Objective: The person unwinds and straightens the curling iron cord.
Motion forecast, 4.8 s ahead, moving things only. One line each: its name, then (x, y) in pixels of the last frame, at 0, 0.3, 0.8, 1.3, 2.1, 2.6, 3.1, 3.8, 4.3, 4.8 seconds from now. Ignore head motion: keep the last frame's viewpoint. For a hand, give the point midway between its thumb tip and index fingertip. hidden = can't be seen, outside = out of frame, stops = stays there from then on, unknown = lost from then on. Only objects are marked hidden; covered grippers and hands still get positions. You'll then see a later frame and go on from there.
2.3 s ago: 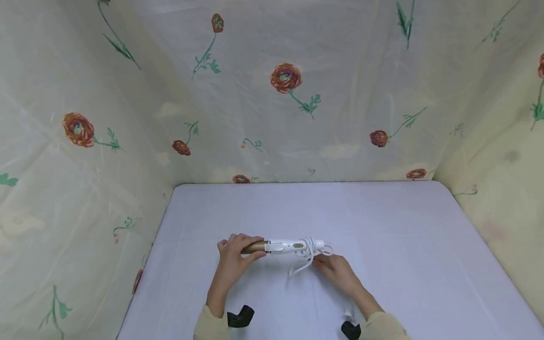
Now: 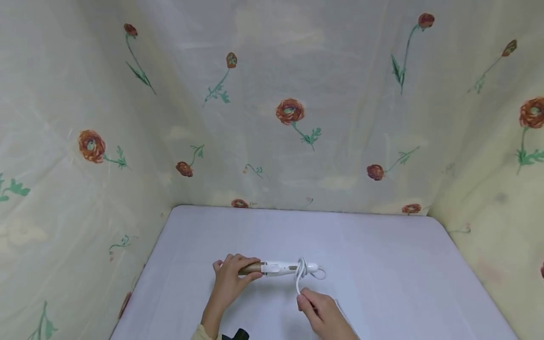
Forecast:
white power cord with plug: (298, 288) (307, 280) (312, 267) (313, 253) (309, 277) (308, 292) (303, 292) (300, 295) (300, 299) (306, 293)
right hand: (308, 294) (317, 284) (323, 268) (324, 254) (314, 260) (310, 272) (304, 281) (304, 292) (304, 298) (310, 292)

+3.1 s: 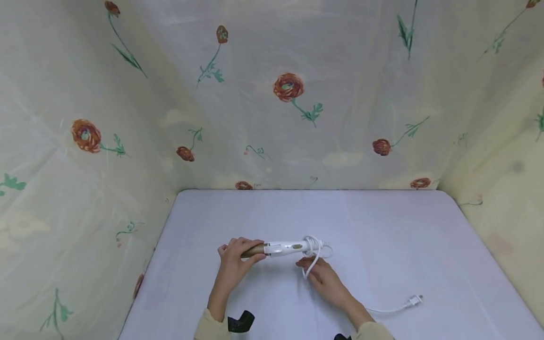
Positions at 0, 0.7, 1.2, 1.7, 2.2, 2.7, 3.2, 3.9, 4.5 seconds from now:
white power cord with plug: (308, 271) (304, 275) (304, 279) (310, 273) (317, 269) (321, 265) (319, 252) (319, 235) (315, 245)
right hand: (308, 261) (308, 272) (308, 278) (314, 272) (320, 268) (325, 263) (326, 251) (327, 235) (324, 240)

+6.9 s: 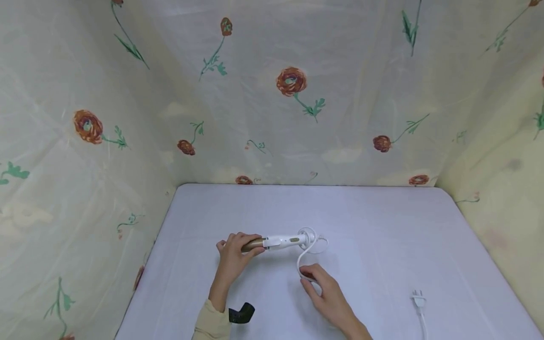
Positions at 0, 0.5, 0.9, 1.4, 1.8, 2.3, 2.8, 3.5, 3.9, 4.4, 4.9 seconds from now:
white and gold curling iron: (275, 242) (275, 244) (275, 246) (275, 250) (278, 254) (279, 253) (278, 248) stops
white power cord with plug: (301, 274) (309, 263) (314, 250) (317, 243) (318, 234) (318, 243) (310, 264) (301, 272) (298, 282) (296, 289) (299, 287)
right hand: (308, 268) (317, 260) (323, 248) (325, 240) (326, 233) (326, 237) (320, 252) (309, 265) (307, 278) (306, 284) (310, 284)

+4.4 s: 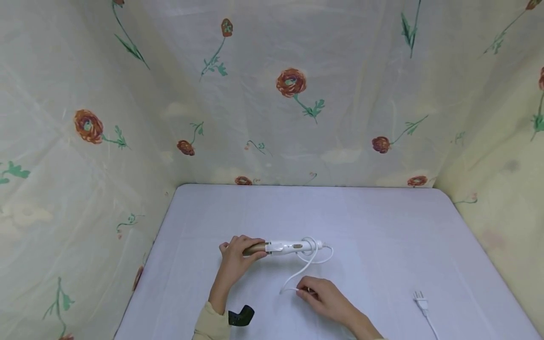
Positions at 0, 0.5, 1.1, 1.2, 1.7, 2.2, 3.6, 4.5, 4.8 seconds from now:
white power cord with plug: (295, 289) (298, 287) (308, 262) (310, 259) (317, 242) (323, 229) (321, 260) (300, 272) (298, 267)
right hand: (305, 284) (309, 284) (318, 262) (319, 258) (326, 241) (332, 230) (329, 252) (310, 261) (306, 255)

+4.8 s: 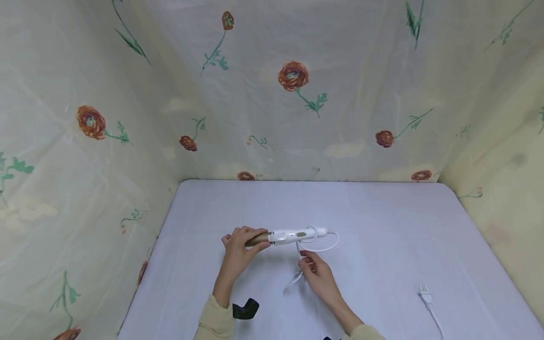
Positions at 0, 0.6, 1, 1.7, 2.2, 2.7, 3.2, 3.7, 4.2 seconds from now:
white and gold curling iron: (281, 236) (285, 237) (284, 237) (283, 239) (281, 239) (279, 241) (279, 247) (281, 244) (279, 229)
white power cord with plug: (301, 263) (301, 265) (299, 270) (299, 277) (308, 266) (318, 239) (323, 227) (322, 236) (308, 264)
right hand: (309, 250) (309, 258) (306, 263) (307, 270) (315, 261) (327, 235) (331, 224) (329, 232) (318, 256)

